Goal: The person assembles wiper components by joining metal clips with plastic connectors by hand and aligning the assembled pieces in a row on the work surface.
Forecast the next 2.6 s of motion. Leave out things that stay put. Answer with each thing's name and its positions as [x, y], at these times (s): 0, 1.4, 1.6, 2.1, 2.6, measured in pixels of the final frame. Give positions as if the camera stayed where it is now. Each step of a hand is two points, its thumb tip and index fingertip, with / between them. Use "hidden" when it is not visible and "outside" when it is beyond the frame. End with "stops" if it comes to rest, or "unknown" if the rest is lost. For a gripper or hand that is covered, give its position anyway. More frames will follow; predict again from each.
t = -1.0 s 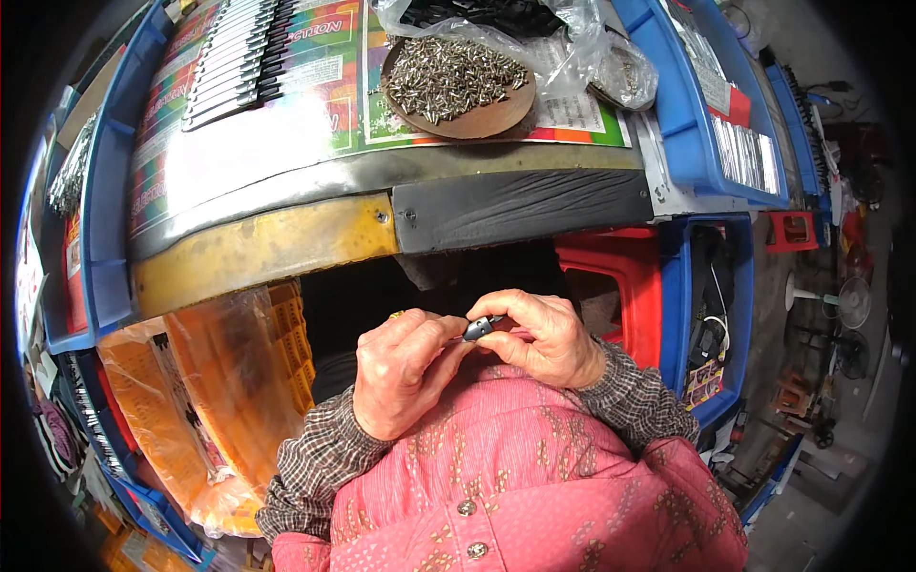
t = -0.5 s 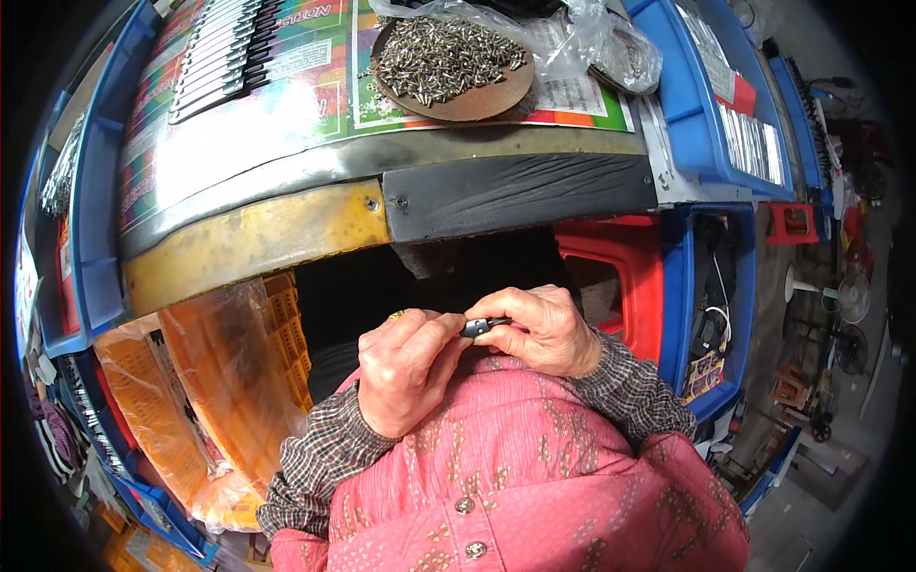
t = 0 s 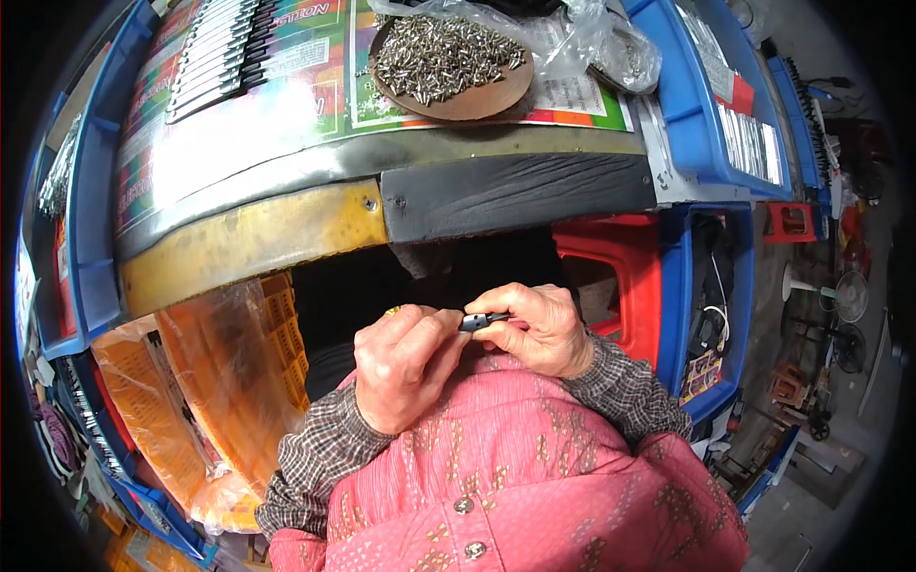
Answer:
metal wiper clip with black plastic connector: [477, 322] [429, 263] stops
small metal rivet: hidden hidden hidden [493, 101] [488, 120]
left hand: [458, 334]/[456, 318] [409, 276]/[405, 256] unknown
right hand: [472, 329]/[474, 309] [495, 139]/[506, 74] [497, 137]/[502, 87] [505, 123]/[509, 108] [505, 123]/[505, 110]

